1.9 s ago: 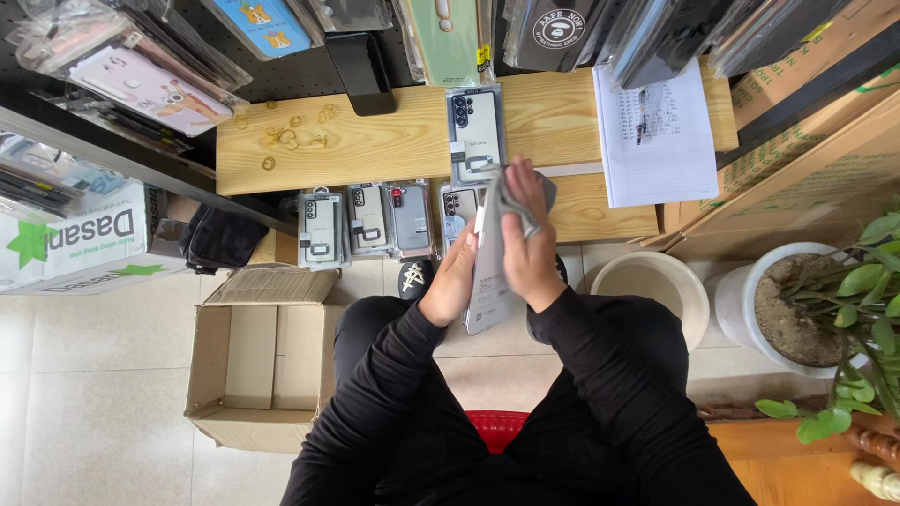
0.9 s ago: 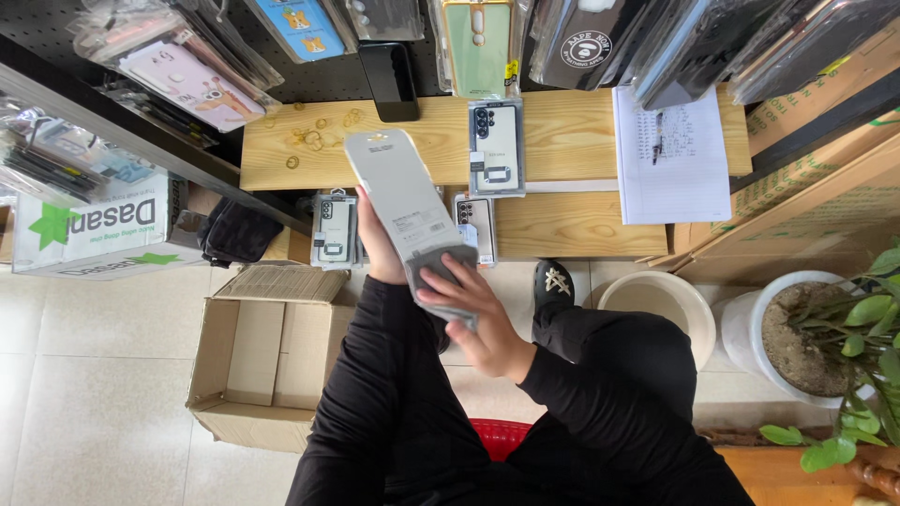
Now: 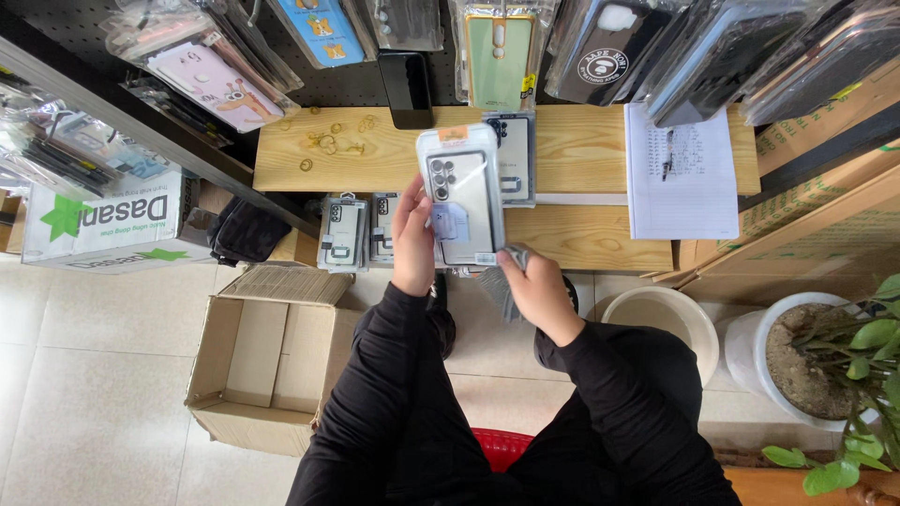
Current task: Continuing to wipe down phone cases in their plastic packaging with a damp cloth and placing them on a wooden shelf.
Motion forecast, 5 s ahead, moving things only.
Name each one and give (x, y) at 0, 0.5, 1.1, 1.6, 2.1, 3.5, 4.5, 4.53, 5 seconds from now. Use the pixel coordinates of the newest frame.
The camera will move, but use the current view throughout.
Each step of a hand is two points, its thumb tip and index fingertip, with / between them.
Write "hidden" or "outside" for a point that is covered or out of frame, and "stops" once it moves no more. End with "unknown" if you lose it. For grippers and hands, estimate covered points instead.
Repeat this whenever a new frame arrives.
gray cleaning cloth: (506, 278) (516, 268) (604, 212) (621, 208) (615, 211) (630, 192) (620, 200) (613, 200) (599, 209)
clear phone case in plastic packaging: (463, 195) (465, 186) (462, 188) (530, 147) (526, 143) (505, 135) stops
clear phone case in plastic packaging: (494, 234) (494, 234) (494, 234) (494, 234) (494, 234) (488, 232) (576, 235) (573, 222) (542, 176)
left hand: (431, 204)/(425, 178) (432, 216)/(436, 185) (431, 204)/(432, 188) (495, 159)/(481, 146) (506, 181)/(497, 149) (480, 265)/(472, 281) (559, 317)/(543, 280) (559, 306)/(543, 265) (556, 265)/(539, 210)
right hand: (499, 260)/(500, 269) (518, 248)/(515, 243) (655, 196)/(633, 197) (680, 189)/(654, 191) (673, 191)/(649, 191) (693, 172)/(671, 170) (666, 184)/(647, 190) (658, 185)/(639, 192) (586, 199)/(576, 198)

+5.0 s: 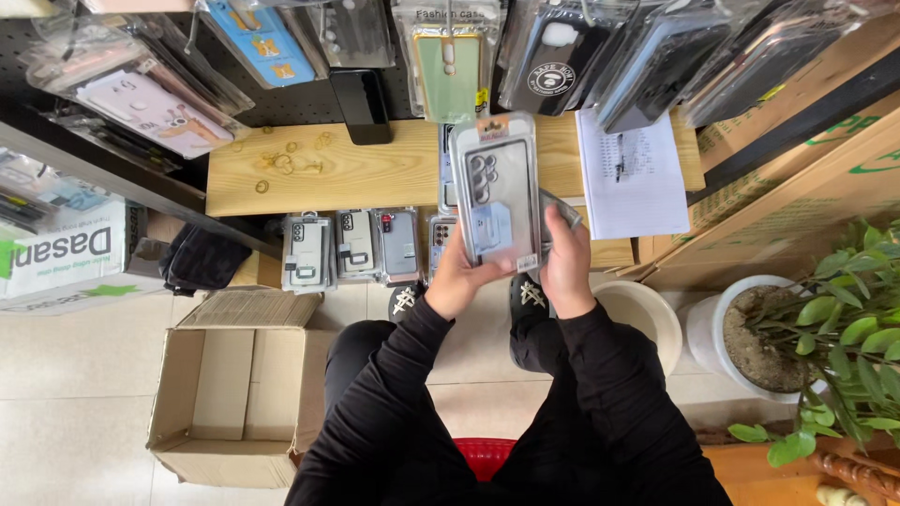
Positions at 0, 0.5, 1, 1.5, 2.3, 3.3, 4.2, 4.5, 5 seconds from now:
gray cleaning cloth: (557, 218) (527, 223) (472, 200) (433, 265) (496, 228) (463, 296) (462, 264) (446, 284) (478, 284)
clear phone case in plastic packaging: (496, 197) (466, 220) (464, 244) (424, 219) (487, 267) (386, 211) (449, 229) (414, 215) (387, 208)
left hand: (520, 276)/(500, 222) (408, 223)/(456, 213) (451, 225)/(492, 225) (376, 204)/(435, 192) (480, 249)/(507, 232) (357, 209)/(401, 188) (405, 227)/(452, 218) (362, 222)/(433, 194) (356, 214)/(389, 181)
right hand: (544, 210)/(534, 209) (560, 218)/(533, 210) (454, 255)/(469, 182) (422, 323)/(405, 274) (481, 281)/(494, 210) (512, 300)/(487, 281) (437, 323)/(422, 275) (425, 345)/(401, 305) (521, 268)/(506, 257)

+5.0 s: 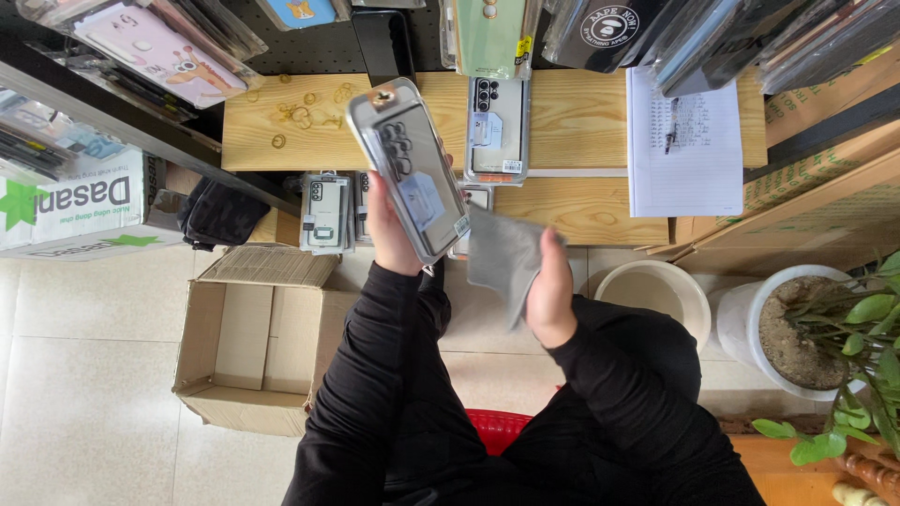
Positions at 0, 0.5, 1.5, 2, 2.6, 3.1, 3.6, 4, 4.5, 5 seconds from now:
gray cleaning cloth: (503, 259) (562, 214) (459, 273) (549, 214) (475, 257) (451, 276) (464, 257) (456, 260) (480, 257) (508, 246)
clear phone case in plastic packaging: (409, 171) (509, 211) (422, 193) (499, 223) (462, 221) (439, 200) (433, 202) (439, 209) (430, 205) (427, 201)
left hand: (376, 178)/(413, 142) (530, 235)/(505, 177) (404, 170)/(420, 164) (515, 211)/(494, 182) (451, 182)/(463, 173) (409, 173)/(456, 184) (391, 172)/(462, 179) (397, 173)/(467, 183) (377, 178)/(463, 182) (374, 179)/(434, 170)
right hand: (552, 245)/(536, 230) (608, 218)/(552, 173) (470, 297)/(439, 269) (587, 215)/(545, 169) (479, 283)/(460, 243) (460, 320)/(433, 285) (477, 309)/(450, 285) (467, 318)/(436, 288) (499, 291)/(470, 277) (539, 268)/(481, 235)

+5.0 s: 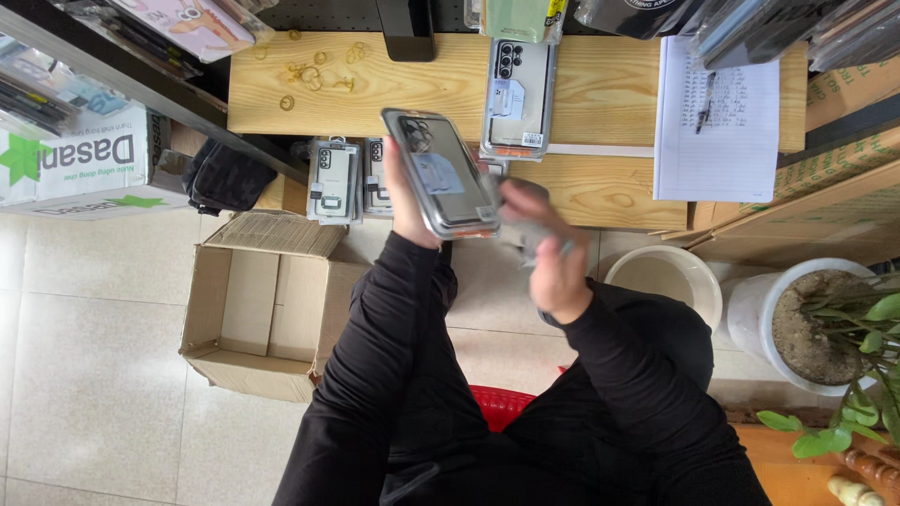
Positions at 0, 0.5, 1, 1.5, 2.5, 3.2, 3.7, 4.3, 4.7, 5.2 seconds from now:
gray cleaning cloth: (526, 222) (494, 230) (513, 215) (557, 165) (545, 208) (604, 176) (561, 193) (618, 173) (603, 184) (576, 223)
clear phone case in plastic packaging: (440, 171) (448, 176) (439, 166) (529, 237) (460, 161) (530, 209) (439, 143) (546, 212) (539, 229) (527, 237)
left hand: (386, 145)/(449, 139) (391, 141)/(489, 151) (388, 138)/(466, 135) (521, 184)/(558, 197) (417, 146)/(476, 118) (523, 200)/(532, 191) (395, 131)/(435, 113) (537, 206)/(551, 200) (539, 218)/(546, 175) (554, 241)/(563, 182)
right hand: (558, 247)/(498, 209) (528, 270)/(479, 254) (531, 276)/(485, 214) (548, 199)/(557, 139) (603, 196)/(572, 190) (673, 168)/(633, 146) (625, 176)/(589, 163) (672, 164)/(633, 134) (654, 180)/(603, 170) (595, 227)/(548, 214)

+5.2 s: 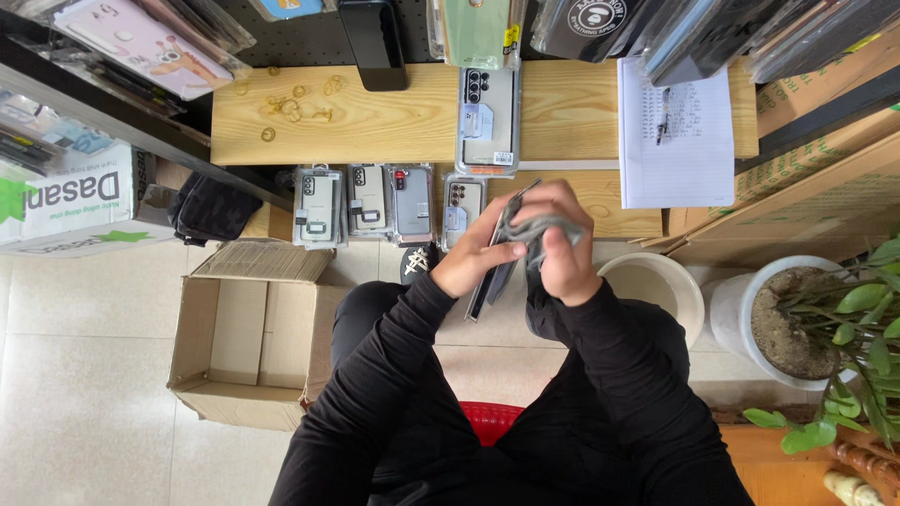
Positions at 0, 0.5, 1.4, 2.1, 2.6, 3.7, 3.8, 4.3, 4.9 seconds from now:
gray cleaning cloth: (537, 236) (542, 235) (512, 203) (524, 213) (528, 203) (561, 203) (554, 209) (558, 210) (544, 225)
clear phone case in plastic packaging: (498, 253) (488, 264) (465, 285) (433, 253) (476, 269) (500, 246) (503, 247) (508, 244) (499, 252)
left hand: (523, 255)/(529, 199) (517, 257)/(529, 213) (480, 226)/(534, 271) (398, 189)/(496, 225) (474, 231)/(524, 243) (514, 291)/(527, 206) (517, 290)/(526, 209) (524, 283)/(531, 209) (526, 264)/(524, 215)
right hand: (553, 239)/(513, 230) (553, 225)/(526, 226) (541, 244)/(494, 209) (547, 236)/(505, 211) (565, 234)/(507, 194) (595, 218)/(537, 177) (593, 229)/(531, 185) (595, 207)/(535, 182) (574, 226)/(524, 193)

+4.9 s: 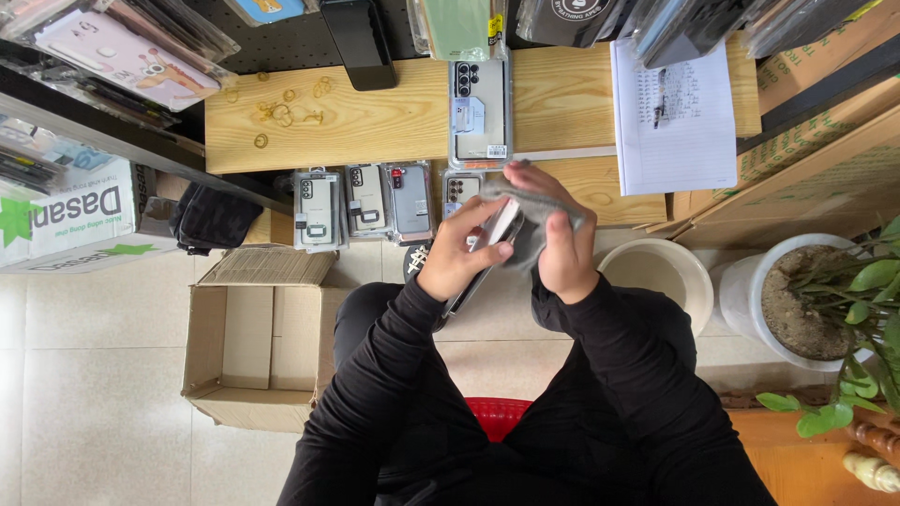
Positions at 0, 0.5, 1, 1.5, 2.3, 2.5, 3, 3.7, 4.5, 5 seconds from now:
gray cleaning cloth: (532, 218) (554, 194) (495, 240) (551, 181) (490, 226) (486, 232) (468, 260) (480, 253) (493, 216) (495, 199)
clear phone case in plastic packaging: (491, 246) (493, 221) (403, 176) (487, 214) (390, 169) (385, 174) (351, 186) (381, 191) (398, 170) (489, 201)
left hand: (518, 258)/(516, 207) (453, 205)/(488, 203) (339, 163)/(369, 147) (447, 190)/(480, 198) (326, 174)/(380, 121) (338, 188)/(385, 135) (369, 219)/(349, 160) (402, 231)/(364, 170) (377, 163)/(403, 159) (487, 212)/(487, 177)
right hand: (561, 218)/(511, 186) (583, 184)/(550, 169) (514, 215)/(492, 230) (592, 163)/(547, 139) (525, 199)/(497, 193) (524, 205)/(498, 197) (498, 236)/(479, 236) (507, 216)/(483, 212) (504, 252)/(481, 207) (501, 260)/(481, 206)

